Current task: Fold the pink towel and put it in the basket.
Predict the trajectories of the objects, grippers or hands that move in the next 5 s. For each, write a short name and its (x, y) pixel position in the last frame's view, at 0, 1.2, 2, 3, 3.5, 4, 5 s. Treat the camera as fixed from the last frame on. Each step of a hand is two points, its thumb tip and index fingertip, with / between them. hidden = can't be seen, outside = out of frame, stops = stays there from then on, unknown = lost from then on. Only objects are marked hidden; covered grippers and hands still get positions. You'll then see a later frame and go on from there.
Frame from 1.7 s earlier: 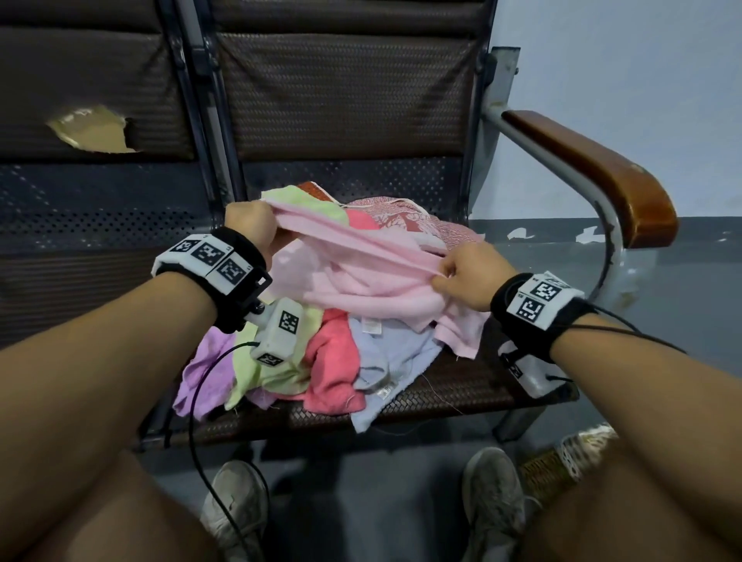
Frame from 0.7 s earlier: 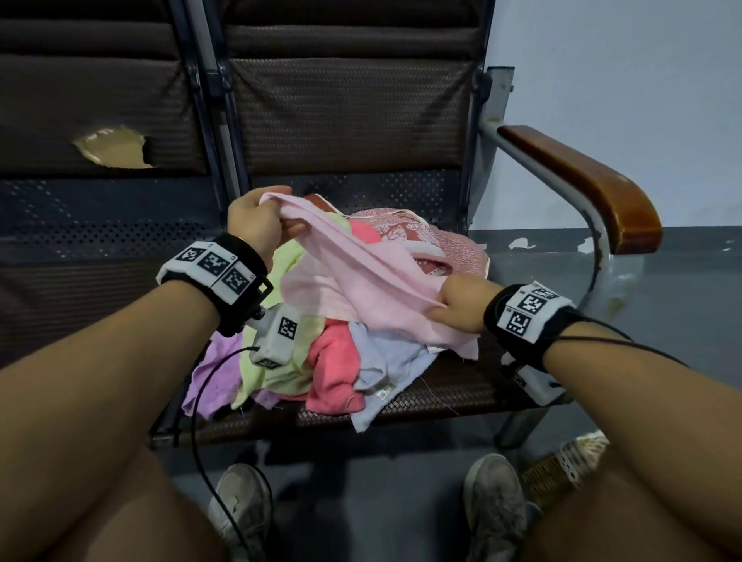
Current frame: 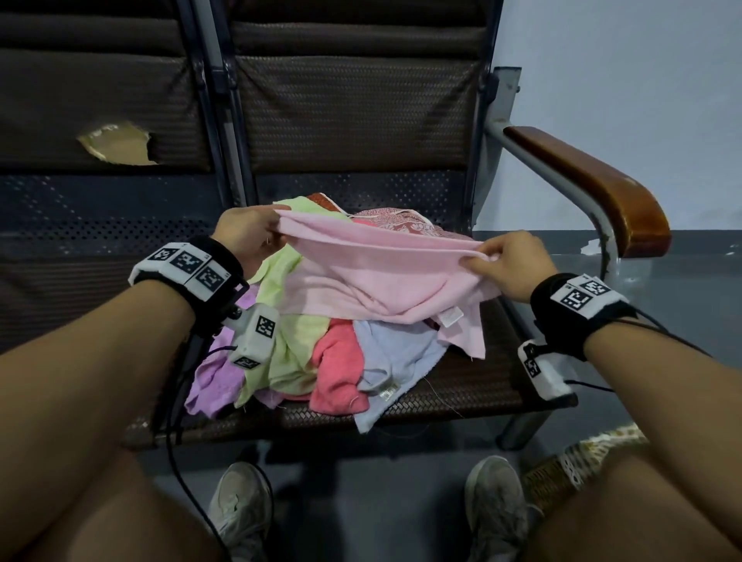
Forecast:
light pink towel: (380, 272) (389, 264) (403, 142) (421, 235) (432, 95) (400, 285) (394, 286)
left hand: (279, 224)/(292, 213) (286, 220)/(285, 241) outside/(234, 42) (401, 121)/(417, 116) outside (358, 307)/(365, 311) (374, 298)/(378, 286)
right hand: (463, 260)/(470, 264) (504, 235)/(495, 249) (546, 14)/(531, 70) (448, 104)/(415, 110) outside/(492, 20) (439, 306)/(439, 317) (402, 286)/(414, 293)

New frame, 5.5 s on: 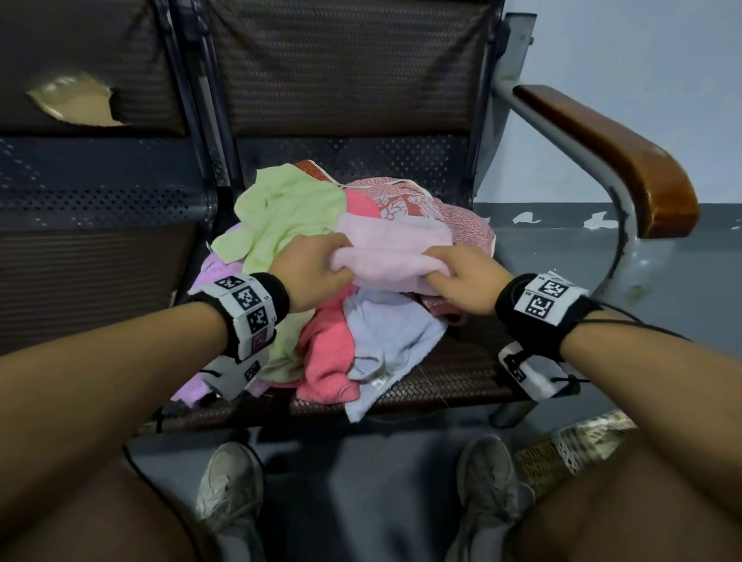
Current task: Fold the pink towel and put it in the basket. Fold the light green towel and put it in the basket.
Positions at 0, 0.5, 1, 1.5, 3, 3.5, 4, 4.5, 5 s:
light pink towel: (392, 255) (388, 287) (415, 277) (467, 271) (639, 474) (635, 468) stops
light green towel: (284, 222) (284, 222) (284, 222) (284, 222) (284, 222) (284, 222) (284, 222) (297, 218) (379, 281)
left hand: (347, 272)/(350, 262) (337, 234)/(314, 268) (390, 244)/(379, 242) (475, 275)/(460, 251) (662, 447)/(657, 457) (609, 317)/(607, 328) (337, 292)/(315, 250) (363, 239)/(356, 256) (382, 248)/(401, 199)
right hand: (429, 274)/(422, 276) (424, 276)/(426, 288) (429, 283)/(428, 251) (480, 223)/(470, 219) (676, 448)/(676, 459) (609, 320)/(599, 333) (370, 279)/(373, 284) (357, 205)/(355, 247) (441, 229)/(405, 225)

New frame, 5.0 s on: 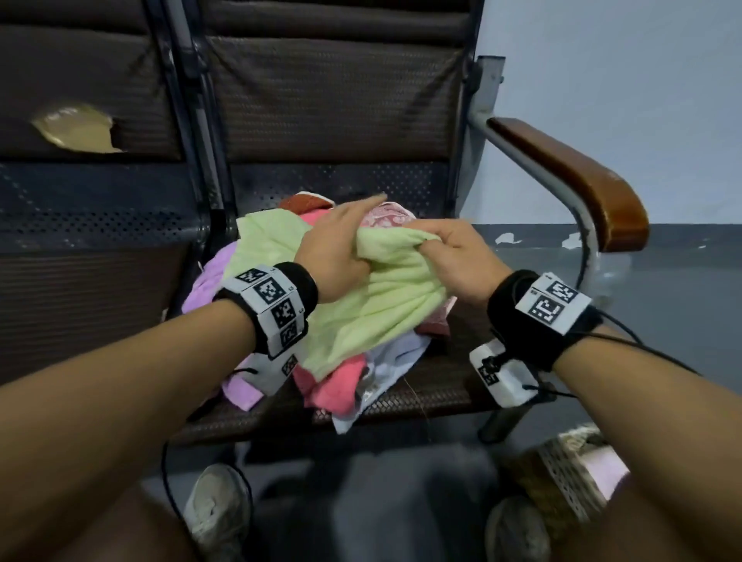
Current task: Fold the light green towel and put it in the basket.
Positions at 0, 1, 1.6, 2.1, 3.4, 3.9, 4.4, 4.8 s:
light green towel: (365, 295) (440, 305) (427, 315) (433, 295) (399, 291) (392, 303) (392, 304) (385, 316)
left hand: (367, 263)/(384, 218) (403, 318)/(401, 305) (429, 295)/(412, 294) (419, 283)/(400, 267) (358, 195)/(368, 202) (345, 217)/(335, 222) (329, 222)/(317, 222) (307, 228)/(328, 214)
right hand: (420, 245)/(386, 241) (498, 245)/(499, 249) (465, 344)/(461, 328) (505, 230)/(521, 253) (451, 264)/(458, 275) (437, 240)/(445, 261) (469, 252)/(487, 278) (470, 309)/(498, 319)

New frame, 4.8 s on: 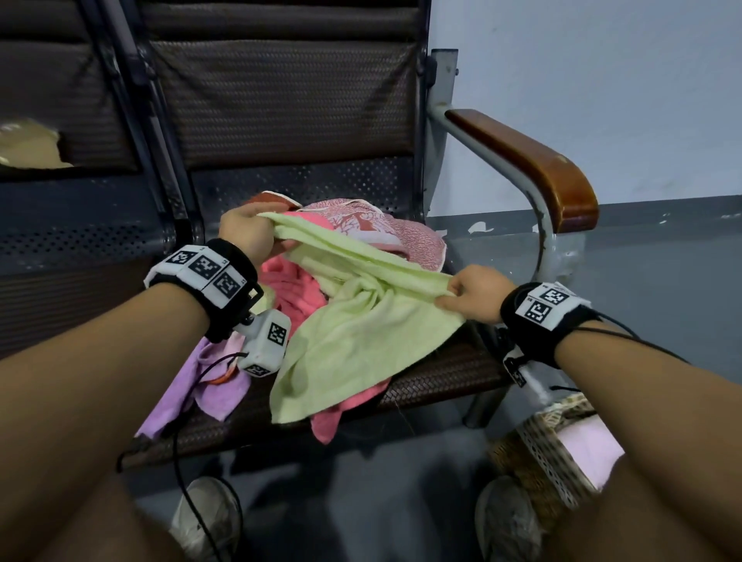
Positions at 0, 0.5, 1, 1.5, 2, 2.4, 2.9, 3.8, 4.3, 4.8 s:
light green towel: (359, 313) (372, 305) (386, 256) (374, 166) (396, 235) (425, 231) (410, 136) (378, 279) (374, 273) (381, 292)
left hand: (269, 231)/(290, 215) (290, 254)/(293, 240) (288, 139)/(279, 148) outside/(235, 12) (396, 94)/(417, 101) (374, 109)/(381, 114) (377, 60)/(350, 34) (346, 235)/(342, 236) (354, 306)/(359, 283) (345, 279)/(338, 281)
right hand: (438, 299)/(466, 307) (471, 258)/(461, 252) (489, 174)/(496, 204) (508, 7)/(492, 58) (433, 119)/(422, 110) (434, 113)/(440, 131) (499, 56)/(483, 81) (422, 249)/(414, 252) (389, 293)/(390, 293) (418, 293)/(422, 303)

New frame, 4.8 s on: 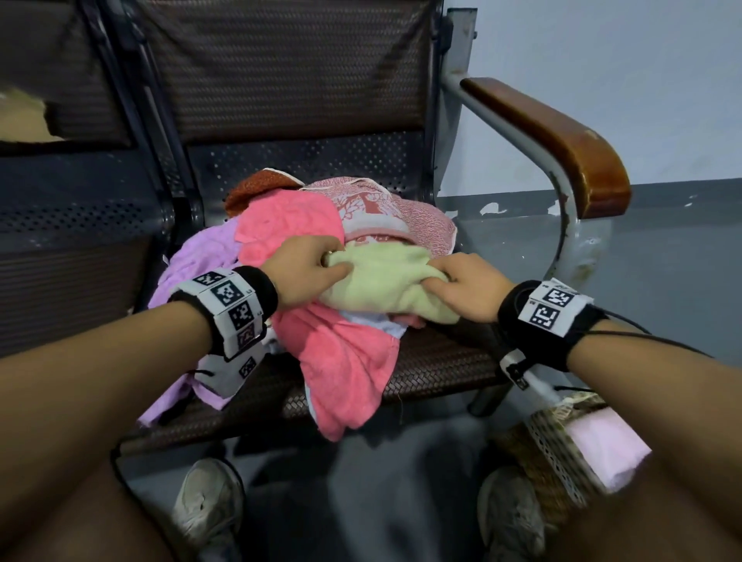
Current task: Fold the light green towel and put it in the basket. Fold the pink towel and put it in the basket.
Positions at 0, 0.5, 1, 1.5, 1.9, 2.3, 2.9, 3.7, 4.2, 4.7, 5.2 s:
light green towel: (386, 279) (394, 301) (403, 287) (511, 251) (727, 385) (698, 505) (661, 508) hidden hidden hidden hidden
bright coral-pink towel: (325, 330) (325, 330) (325, 330) (325, 330) (325, 330) (325, 330) (325, 330) (325, 330) (299, 308) (345, 267) (375, 291)
left hand: (349, 265)/(340, 267) (357, 249)/(315, 304) (375, 252)/(352, 243) (495, 236)/(476, 226) (691, 398)/(671, 389) (686, 506)/(665, 495) (678, 465)/(669, 478) (374, 296)/(372, 280) (296, 266)/(279, 263) (335, 249)/(337, 209) (355, 216)/(345, 250)
right hand: (426, 281)/(430, 291) (427, 277)/(434, 292) (434, 305)/(435, 305) (517, 222)/(499, 206) outside (732, 513)/(722, 509) (697, 484)/(696, 499) (412, 269)/(403, 276) (321, 303)/(327, 306) (370, 255)/(369, 256) (411, 247)/(419, 212)

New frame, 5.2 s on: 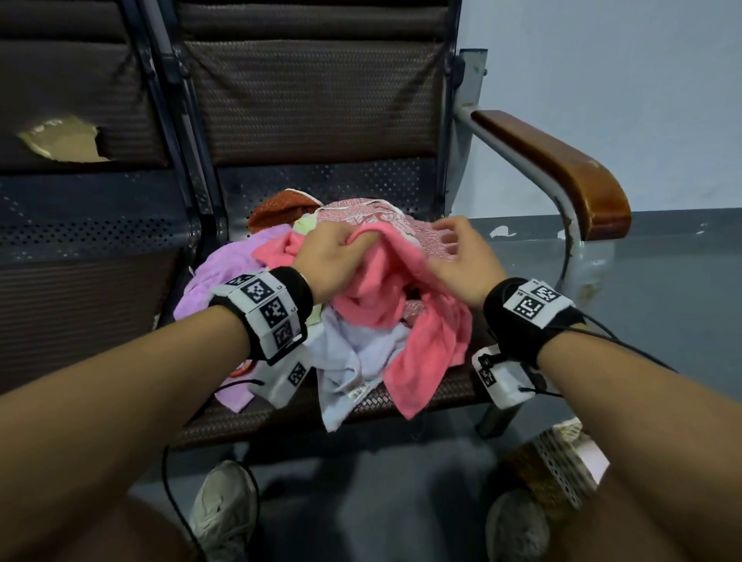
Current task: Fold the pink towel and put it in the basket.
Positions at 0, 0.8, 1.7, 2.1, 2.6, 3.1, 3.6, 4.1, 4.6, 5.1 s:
bright coral-pink towel: (392, 295) (395, 294) (396, 296) (382, 277) (378, 300) (378, 300) (382, 280) (386, 286) (382, 289) (381, 293)
left hand: (372, 233)/(361, 263) (342, 267)/(318, 262) (352, 238)/(346, 245) (308, 202)/(325, 206) (379, 189)/(386, 205) (380, 200)/(379, 236) (333, 188)/(349, 208) (312, 200)/(331, 205) (298, 213)/(320, 213) (298, 210)/(314, 206)
right hand: (423, 263)/(431, 231) (425, 234)/(449, 245) (427, 242)/(424, 239) (439, 292)/(413, 305) (360, 253)/(370, 265) (356, 260)/(359, 257) (396, 212)/(379, 243) (400, 245)/(410, 254) (397, 253)/(417, 266) (388, 267)/(428, 280)

